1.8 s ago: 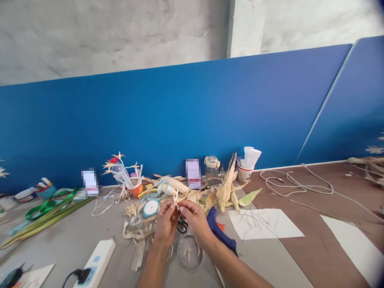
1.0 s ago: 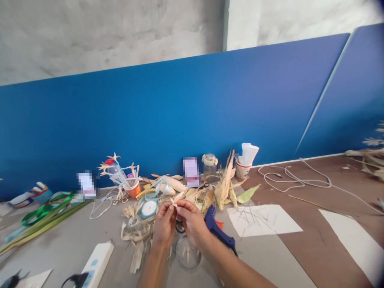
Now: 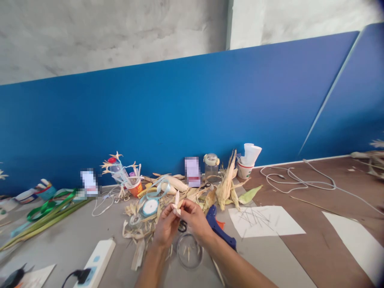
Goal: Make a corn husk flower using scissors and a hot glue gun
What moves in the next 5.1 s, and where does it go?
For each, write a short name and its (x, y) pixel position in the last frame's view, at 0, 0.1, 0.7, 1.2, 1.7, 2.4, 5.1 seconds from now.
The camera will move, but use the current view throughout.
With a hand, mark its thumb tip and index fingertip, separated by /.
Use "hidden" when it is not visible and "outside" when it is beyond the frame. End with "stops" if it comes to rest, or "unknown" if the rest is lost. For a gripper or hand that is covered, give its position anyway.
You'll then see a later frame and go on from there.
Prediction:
small corn husk flower: (176, 207) (176, 207) (177, 208) (176, 204) (182, 201) (176, 200) hidden
black-handled scissors: (182, 225) (182, 225) (182, 225) (182, 225) (182, 225) (182, 225) (196, 208)
right hand: (175, 211)/(178, 212) (175, 211)/(178, 212) (176, 212)/(175, 210) (176, 212)/(177, 208) (182, 205)/(179, 206) (187, 204)/(185, 199) (195, 212)/(191, 212)

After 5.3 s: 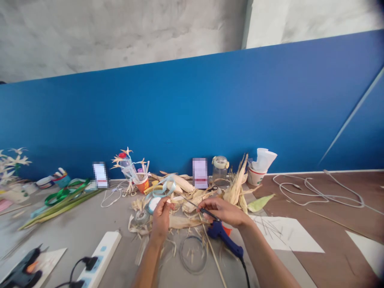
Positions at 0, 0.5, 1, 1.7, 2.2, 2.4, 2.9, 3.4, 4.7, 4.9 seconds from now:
small corn husk flower: (168, 200) (169, 201) (170, 202) (169, 201) (171, 207) (172, 210) (174, 210) (175, 212) (173, 208) (174, 209)
black-handled scissors: (204, 210) (204, 211) (203, 212) (204, 204) (208, 221) (210, 223) (211, 224) stops
right hand: (202, 214)/(198, 214) (204, 216)/(198, 217) (203, 218)/(198, 219) (205, 212)/(201, 212) (217, 230)/(208, 229) stops

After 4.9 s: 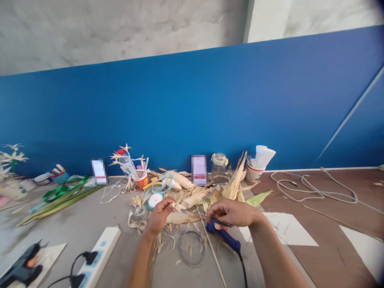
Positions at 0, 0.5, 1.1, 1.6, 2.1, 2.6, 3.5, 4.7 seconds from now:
small corn husk flower: (173, 205) (173, 207) (174, 208) (175, 208) (168, 202) (172, 198) (165, 195) (159, 194)
black-handled scissors: (211, 219) (212, 220) (211, 222) (211, 221) (202, 220) (188, 211) (185, 211) (178, 226)
left hand: (173, 204)/(174, 209) (174, 205)/(174, 212) (176, 207)/(175, 213) (176, 207)/(176, 213) (171, 202)/(172, 202) (174, 201)/(175, 201) (167, 198)/(166, 203) (161, 196)/(162, 197)
right hand: (216, 228)/(208, 226) (217, 229)/(209, 227) (215, 229)/(209, 230) (216, 230)/(210, 231) (208, 230)/(204, 226) (191, 217)/(191, 214) (190, 217)/(189, 214) (179, 225)/(174, 223)

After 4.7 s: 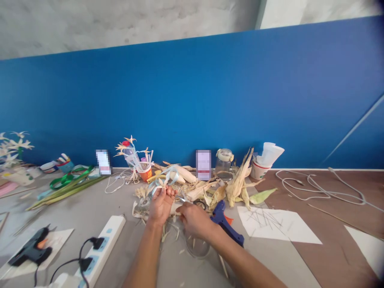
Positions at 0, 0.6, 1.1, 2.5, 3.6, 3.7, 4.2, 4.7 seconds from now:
small corn husk flower: (164, 186) (162, 185) (179, 192) (171, 187) stops
black-handled scissors: (182, 218) (188, 214) (194, 210) stops
left hand: (167, 188)/(167, 190) (166, 187)/(167, 190) (181, 194)/(183, 194) (173, 190)/(172, 193) stops
right hand: (182, 217)/(178, 215) (180, 220)/(175, 220) (189, 196)/(189, 198) (200, 195)/(198, 200) (203, 192)/(200, 193) (202, 189)/(199, 192) (206, 189)/(203, 190) (206, 171)/(204, 171)

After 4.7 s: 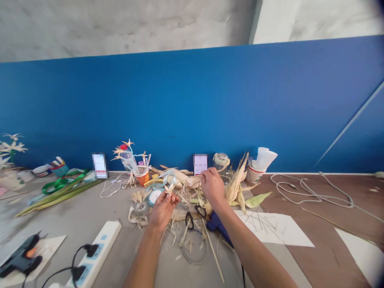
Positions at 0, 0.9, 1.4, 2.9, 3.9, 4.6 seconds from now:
small corn husk flower: (169, 190) (175, 193) (184, 197) (147, 186) (145, 187) (172, 191)
left hand: (171, 195)/(170, 196) (177, 198)/(177, 196) (185, 202)/(186, 201) (151, 189)/(150, 191) (149, 189)/(148, 191) (176, 195)/(174, 198)
right hand: (203, 175)/(200, 175) (195, 187)/(190, 187) (190, 193)/(184, 189) (174, 207)/(167, 202) (171, 197)/(168, 193) (193, 193)/(191, 196)

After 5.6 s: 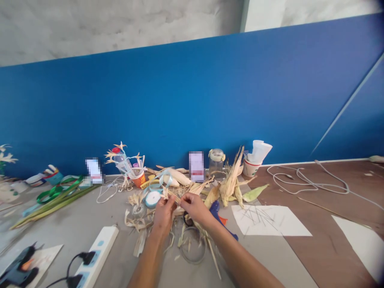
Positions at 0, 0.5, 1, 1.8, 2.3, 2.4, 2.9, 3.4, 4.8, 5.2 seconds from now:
small corn husk flower: (165, 195) (162, 195) (164, 197) (169, 198) (165, 198) (168, 199) (174, 201) (175, 193) hidden hidden
narrow corn husk piece: (176, 198) (177, 197) (178, 200) (182, 199) (179, 202) (182, 195) (189, 196) (188, 193) hidden hidden
left hand: (175, 195)/(173, 201) (174, 193)/(170, 202) (177, 195)/(177, 197) (180, 198)/(179, 203) (175, 195)/(177, 204) (178, 196)/(178, 206) (188, 203)/(185, 210) (183, 198)/(182, 199) unknown
right hand: (180, 202)/(182, 205) (183, 199)/(186, 199) (182, 203)/(179, 199) (184, 199)/(184, 201) (183, 200)/(187, 205) (184, 193)/(187, 200) (190, 187)/(192, 190) (194, 186)/(195, 191) (189, 209)/(191, 207) (186, 212)/(188, 206)

